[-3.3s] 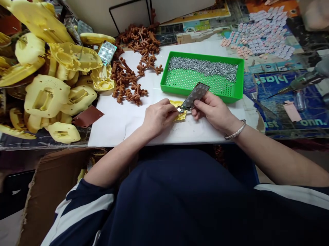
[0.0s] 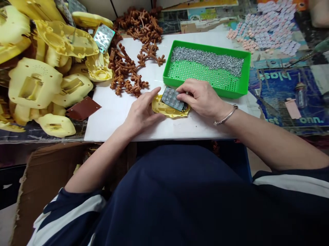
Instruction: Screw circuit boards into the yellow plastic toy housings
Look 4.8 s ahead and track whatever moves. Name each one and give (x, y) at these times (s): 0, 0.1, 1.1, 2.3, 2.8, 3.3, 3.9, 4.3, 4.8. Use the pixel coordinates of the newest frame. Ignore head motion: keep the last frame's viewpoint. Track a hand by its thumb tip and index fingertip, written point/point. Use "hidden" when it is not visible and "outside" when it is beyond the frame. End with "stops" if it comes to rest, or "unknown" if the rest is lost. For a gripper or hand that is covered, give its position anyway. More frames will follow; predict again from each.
yellow plastic toy housing: (170, 108) (170, 109) (171, 114) (176, 116) (179, 111) (181, 111) (190, 109) stops
brown and green circuit board: (174, 100) (174, 100) (173, 112) (177, 114) (180, 111) (183, 110) (192, 109) stops
gray electric screwdriver: (321, 48) (321, 48) (321, 48) (321, 48) (321, 48) outside outside outside outside
left hand: (165, 116)/(161, 88) (166, 117)/(162, 88) (171, 120)/(154, 86) (178, 123)/(173, 109) (180, 116)/(176, 115) (179, 116)/(179, 121) (186, 114)/(186, 121) stops
right hand: (177, 95)/(174, 98) (176, 96)/(174, 99) (172, 106)/(166, 108) (172, 106)/(166, 108) (203, 81)/(196, 76) unknown

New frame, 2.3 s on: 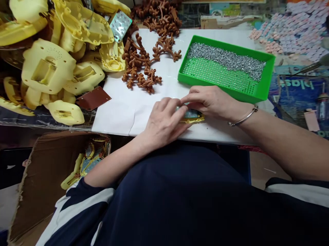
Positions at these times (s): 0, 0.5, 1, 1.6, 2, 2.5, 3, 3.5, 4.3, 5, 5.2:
yellow plastic toy housing: (188, 115) (195, 111) (202, 109) (214, 105) (214, 106) (207, 108) (206, 108) (206, 110) (212, 107) (203, 109) (201, 109)
brown and green circuit board: (189, 113) (197, 110) (204, 108) (217, 105) (216, 106) (210, 108) (209, 109) (209, 110) (213, 107) (204, 108) (201, 108)
gray electric screwdriver: (322, 63) (322, 63) outside outside outside outside outside outside outside outside (324, 56)
left hand: (190, 124)/(186, 108) (193, 116)/(187, 115) (192, 116)/(190, 121) (199, 115)/(199, 122) (199, 116)/(199, 122) (198, 116)/(198, 121) (200, 116)/(199, 120) (199, 116)/(198, 121) (192, 115)/(196, 111) (191, 120)/(192, 105) (189, 119)/(191, 107)
right hand: (185, 105)/(177, 106) (228, 81)/(221, 76) unknown

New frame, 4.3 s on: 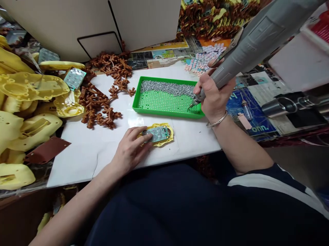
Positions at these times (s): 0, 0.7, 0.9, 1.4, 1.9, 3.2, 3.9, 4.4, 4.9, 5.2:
yellow plastic toy housing: (157, 135) (152, 137) (151, 137) (148, 140) (147, 142) (128, 146) (145, 138) stops
brown and green circuit board: (157, 135) (152, 137) (151, 136) (146, 139) (145, 141) (128, 145) (146, 138) stops
gray electric screwdriver: (254, 45) (209, 88) (186, 104) (170, 106) (173, 111) (242, 89) stops
brown plastic antler piece: hidden hidden hidden hidden hidden (105, 117) (158, 132) (158, 131) (158, 134) (159, 135)
left hand: (149, 141)/(152, 136) (151, 146)/(149, 132) (149, 145)/(149, 133) (149, 145)/(150, 132) (149, 143)/(152, 133) (95, 113)/(106, 123) (149, 144)/(149, 131) stops
right hand: (199, 75)/(203, 69) (137, 97)/(144, 64) (119, 139)/(131, 99) (110, 144)/(130, 116) (110, 152)/(133, 135) (172, 127)/(167, 115) (151, 136)/(155, 134) (154, 135)/(160, 134) (154, 129)/(153, 127) (153, 129)/(153, 129)

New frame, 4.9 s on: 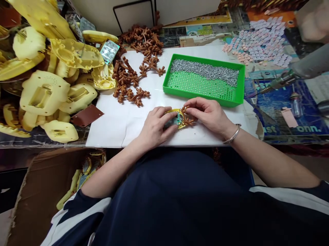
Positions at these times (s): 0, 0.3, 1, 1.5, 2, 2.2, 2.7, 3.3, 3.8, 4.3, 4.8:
yellow plastic toy housing: (174, 119) (174, 119) (175, 120) (128, 144) (68, 188) hidden hidden hidden hidden hidden hidden
brown and green circuit board: (175, 120) (175, 119) (176, 120) (127, 143) hidden hidden hidden hidden hidden hidden hidden
brown plastic antler piece: (188, 117) (188, 118) (188, 117) (146, 138) hidden hidden hidden hidden hidden hidden hidden
yellow plastic toy housing: (60, 131) (60, 131) (60, 131) (60, 131) (60, 131) (60, 131) (39, 108) (112, 80) (166, 110) (175, 116) (175, 116)
brown and green circuit board: (87, 115) (87, 115) (87, 115) (87, 115) (87, 115) (87, 115) (87, 115) (160, 126) (189, 128) (185, 136) (188, 137)
small round black speaker: hidden hidden hidden hidden hidden hidden hidden (173, 116) (200, 123) (198, 130) (200, 125)
left hand: (178, 125)/(177, 113) (177, 125)/(178, 114) (177, 125)/(178, 114) (136, 155)/(137, 129) (71, 171)/(62, 179) (52, 158)/(40, 157) (36, 124)/(30, 112) (99, 91)/(113, 71) (165, 102)/(163, 98) (189, 155)/(185, 137) (186, 142)/(188, 137)
right hand: (185, 110)/(183, 109) (184, 111)/(182, 111) (183, 112)/(187, 108) (184, 113)/(193, 116) (178, 121)/(182, 122) (175, 119)/(179, 123) (170, 125)/(174, 129) (168, 103)/(157, 100) (198, 122)/(191, 120) (198, 132)/(194, 130) (201, 124)/(199, 125)

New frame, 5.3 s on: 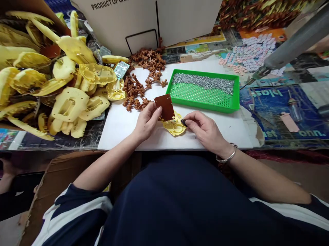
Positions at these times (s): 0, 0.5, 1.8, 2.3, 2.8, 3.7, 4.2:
brown and green circuit board: (164, 108) (162, 115) (172, 117) (172, 118) (171, 117) (188, 114) (201, 108)
left hand: (165, 107)/(161, 112) (162, 118)/(161, 116) (170, 115)/(166, 119) (169, 115)/(168, 119) (169, 116)/(167, 120) (184, 112)/(182, 121) (188, 129)/(184, 116)
right hand: (182, 120)/(183, 121) (185, 124)/(184, 124) (184, 122)/(184, 125) (187, 124)/(186, 125) (187, 124)/(187, 125) (180, 121)/(179, 107) (195, 110)/(198, 108)

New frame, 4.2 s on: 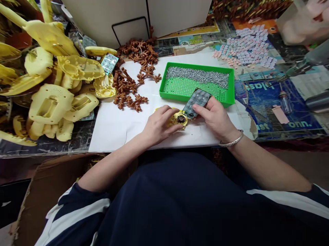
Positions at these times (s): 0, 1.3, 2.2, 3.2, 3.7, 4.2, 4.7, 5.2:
yellow plastic toy housing: (174, 118) (173, 117) (171, 117) (171, 119) (171, 123) (171, 127) (169, 126) (168, 126)
brown and green circuit board: (196, 103) (190, 108) (184, 108) (175, 111) (172, 118) (172, 126) stops
left hand: (184, 126)/(180, 113) (176, 120)/(175, 123) (175, 123)/(175, 125) (166, 126)/(171, 121) (169, 132)/(163, 108) (172, 135)/(160, 106) stops
right hand: (190, 106)/(194, 103) (186, 111)/(184, 94) (185, 110)/(180, 89) (177, 111)/(175, 108) (170, 116)/(168, 115) (167, 122)/(166, 125) (170, 131)/(164, 123) (170, 132)/(165, 121)

